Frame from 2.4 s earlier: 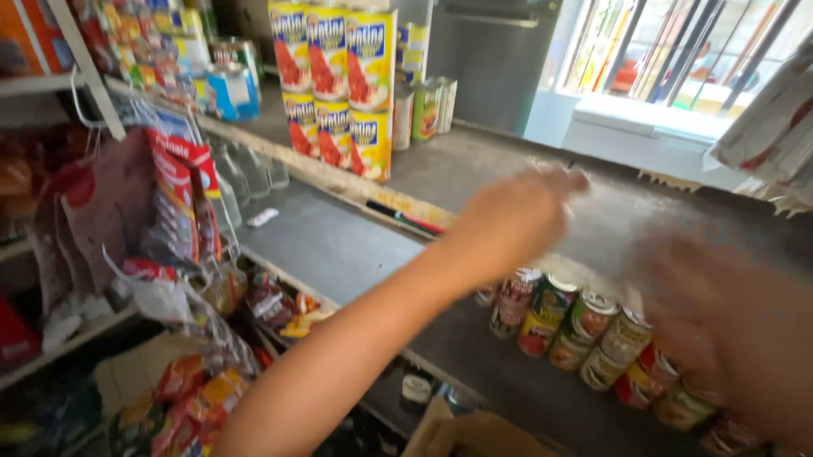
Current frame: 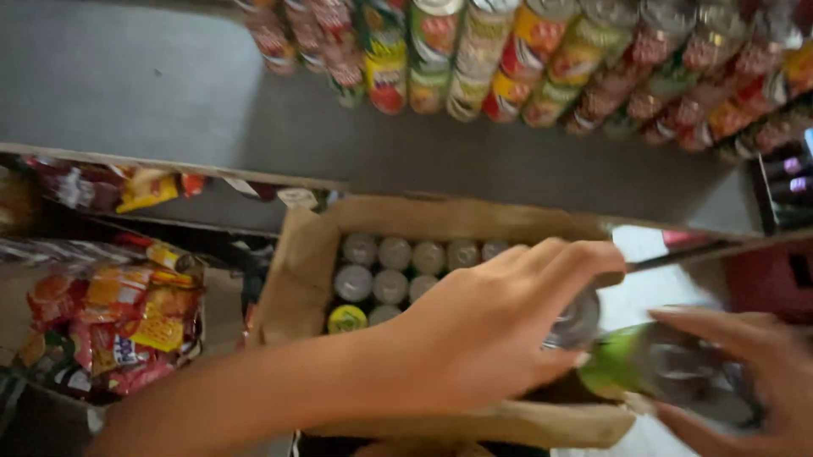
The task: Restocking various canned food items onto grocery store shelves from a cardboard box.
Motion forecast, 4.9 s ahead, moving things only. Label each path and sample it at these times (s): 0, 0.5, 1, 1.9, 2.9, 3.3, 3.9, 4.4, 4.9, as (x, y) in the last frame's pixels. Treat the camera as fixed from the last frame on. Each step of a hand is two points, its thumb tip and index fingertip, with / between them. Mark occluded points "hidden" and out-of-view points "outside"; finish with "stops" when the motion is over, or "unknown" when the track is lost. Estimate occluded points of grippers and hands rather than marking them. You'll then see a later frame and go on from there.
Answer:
cardboard box of cans: (438, 317) (438, 317) (438, 317) (438, 317) (439, 346) (432, 428) outside (396, 423) (396, 423)
red-label can with silver lid: (572, 321) (554, 367) (547, 404) (521, 384) outside outside outside hidden hidden
light green can: hidden (580, 367) (568, 373) (549, 385) (549, 385) hidden hidden hidden hidden
left hand: (574, 366)/(612, 268) (553, 398)/(578, 329) (536, 404)/(582, 396) (517, 388)/(542, 350) (304, 308)/(270, 252) (274, 439)/(243, 356) outside/(234, 382) (429, 356)/(436, 347) (374, 342)/(385, 324)

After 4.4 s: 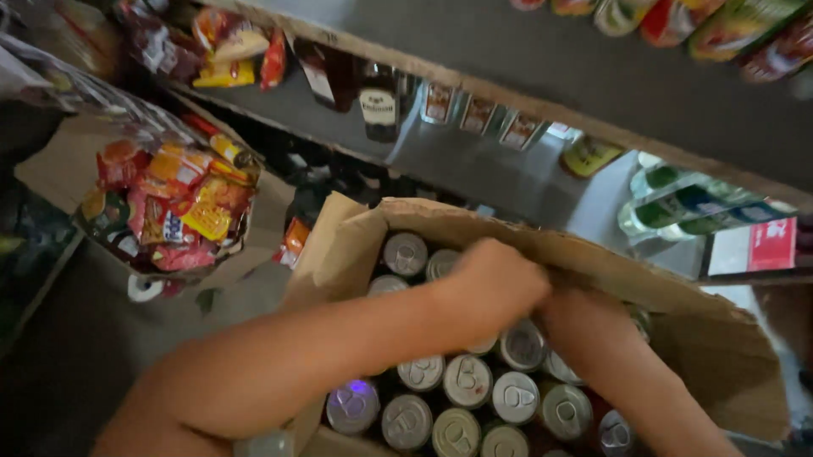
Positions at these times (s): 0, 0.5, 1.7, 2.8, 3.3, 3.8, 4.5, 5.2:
dark green and red Young's Town sardine can: hidden hidden hidden (622, 254) (748, 74) (661, 93) (681, 96) (722, 109)
dark green and red Young's Town sardine can: (443, 265) hidden hidden hidden (635, 127) (622, 76) (627, 78) (669, 85)
left hand: (499, 304)/(508, 297) (436, 276)/(451, 261) (434, 286)/(471, 267) (405, 294)/(412, 284) (586, 92)/(715, 79) (603, 96)/(690, 21) (607, 110)/(628, 41) (757, 211)/(797, 181)
right hand: (544, 310)/(540, 293) (493, 312)/(501, 257) (489, 343)/(505, 288) (597, 321)/(561, 265) (672, 136)/(700, 91) (627, 133)/(684, 64) (654, 126)/(710, 76) (784, 189)/outside

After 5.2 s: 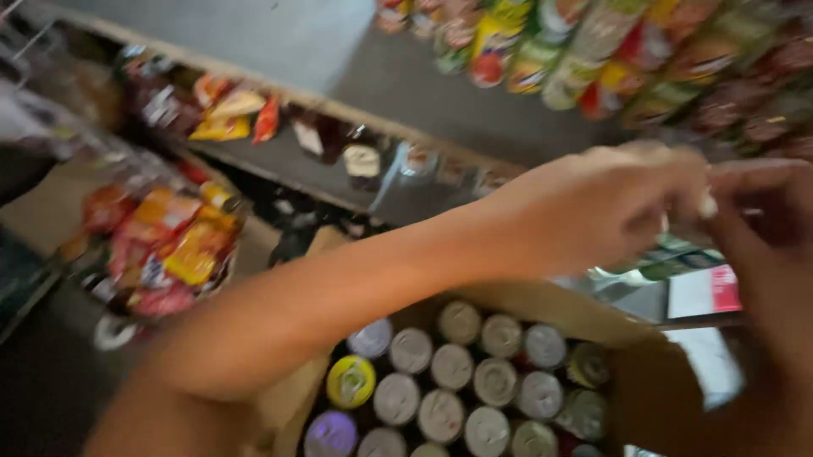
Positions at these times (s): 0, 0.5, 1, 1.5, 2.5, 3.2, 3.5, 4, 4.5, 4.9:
dark green and red Young's Town sardine can: (650, 154) (675, 164) (675, 164) (675, 164) (675, 164) (675, 164) (675, 164) (691, 166) (703, 168) outside
dark green and red Young's Town sardine can: (618, 132) (655, 135) stops
light green 555 sardine can: (460, 322) (460, 322) (453, 306) (560, 198) (559, 123) (557, 120) (557, 113) (624, 99) stops
green and red Young's Town can: hidden hidden hidden hidden (482, 182) (505, 96) (507, 96) (513, 98) (564, 117) (558, 122)
left hand: (658, 227)/(681, 206) (375, 340)/(391, 314) (399, 365)/(412, 321) (413, 369)/(432, 319) (500, 170)/(506, 121) (510, 121)/(510, 41) (510, 116)/(494, 61) (510, 117)/(508, 58) (560, 142)/(553, 97) (553, 142)/(556, 87)
right hand: (695, 215)/(716, 194) (473, 320)/(450, 302) (476, 335)/(467, 286) (582, 211)/(615, 177) (540, 148)/(608, 80) (539, 158)/(583, 116) (536, 151)/(585, 113) (663, 141)/(691, 106) (670, 188)/(744, 146) (758, 156)/outside

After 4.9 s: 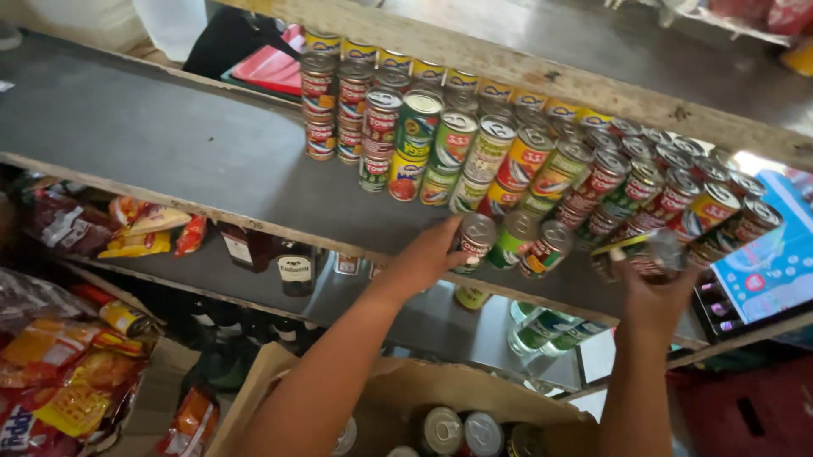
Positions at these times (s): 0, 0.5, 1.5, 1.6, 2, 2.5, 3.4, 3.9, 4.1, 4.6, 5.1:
dark green and red Young's Town sardine can: (642, 258) (480, 196) (477, 203) (475, 203) (476, 205) (473, 205) (339, 156) (326, 122) (328, 119) (328, 114) (335, 108)
green and red Young's Town can: (471, 241) (458, 246) (455, 253) (452, 254) (455, 255) (455, 255) (351, 199) (339, 173) (340, 172) (340, 170) (345, 165)
left hand: (471, 256)/(466, 217) (457, 253)/(448, 215) (461, 244)/(448, 207) (461, 248)/(451, 213) (458, 257)/(448, 214) (466, 257)/(450, 217) (349, 207)/(324, 197) (332, 193)/(317, 170) (333, 191)/(316, 165) (335, 186)/(309, 155) (336, 184)/(319, 154)
right hand: (608, 260)/(655, 242) (473, 210)/(496, 173) (471, 238)/(484, 211) (470, 238)/(484, 212) (470, 238)/(486, 220) (471, 243)/(484, 217) (351, 248)/(364, 195) (331, 224)/(349, 190) (329, 224)/(345, 185) (333, 224)/(349, 184) (331, 225)/(347, 177)

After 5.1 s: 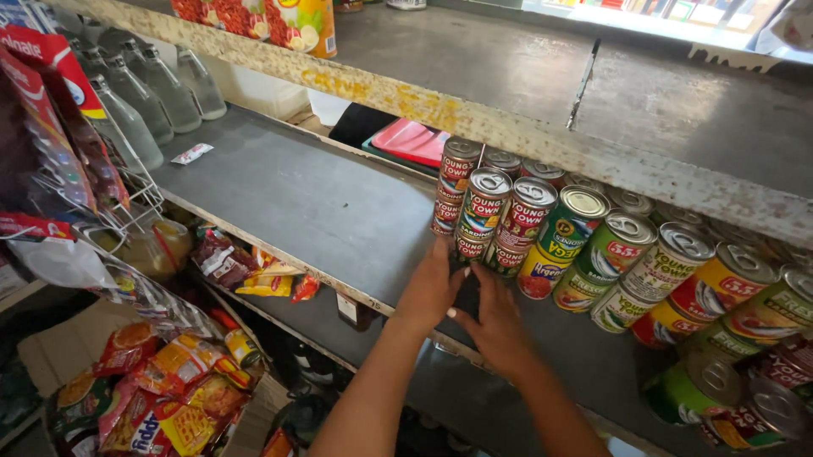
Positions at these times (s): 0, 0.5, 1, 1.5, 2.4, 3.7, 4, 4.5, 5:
light green Fresca sardine can: hidden hidden hidden hidden hidden outside outside (629, 337) (574, 340)
left hand: (465, 270)/(452, 236) (463, 270)/(452, 240) (468, 236)/(460, 202) outside outside outside outside (638, 392)/(602, 326) (576, 382)/(550, 328)
right hand: (452, 312)/(478, 263) (450, 313)/(474, 266) (478, 326)/(484, 280) outside/(644, 456) outside outside outside/(666, 427) (701, 433)/(743, 400) (675, 434)/(726, 389)

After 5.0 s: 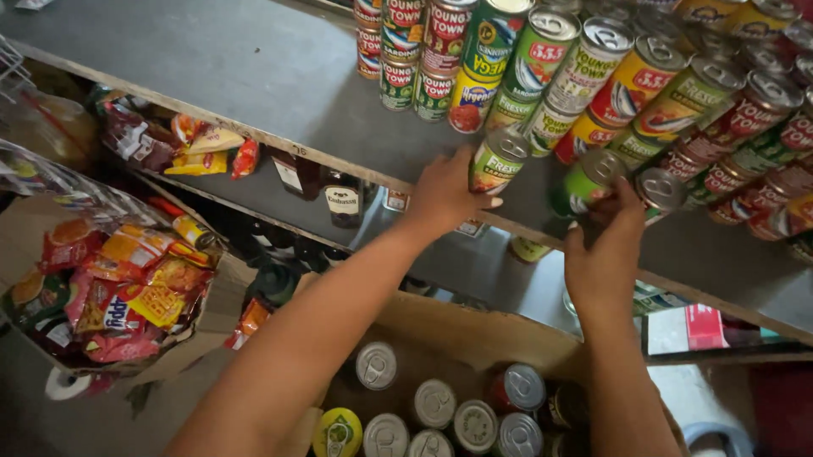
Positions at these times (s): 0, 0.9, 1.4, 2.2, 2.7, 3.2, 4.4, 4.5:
light green Fresca sardine can: (497, 164) (488, 182) (488, 182) (488, 182) (488, 182) (488, 182) (456, 137) (451, 130)
white and green Young's Town can: hidden hidden hidden (486, 374) (545, 120) (517, 123) (555, 183) (567, 183)
left hand: (497, 202)/(475, 156) (428, 406)/(427, 393) (413, 416)/(421, 381) (460, 427)/(468, 349) (556, 142)/(543, 74) (514, 139)/(504, 78) (458, 162)/(460, 102) (452, 157)/(448, 96)
right hand: (575, 229)/(620, 180) (482, 435)/(465, 387) (435, 440)/(442, 377) (511, 381)/(500, 335) (659, 113)/(652, 97) (602, 183)/(615, 152) (539, 207)/(594, 173) (551, 205)/(607, 178)

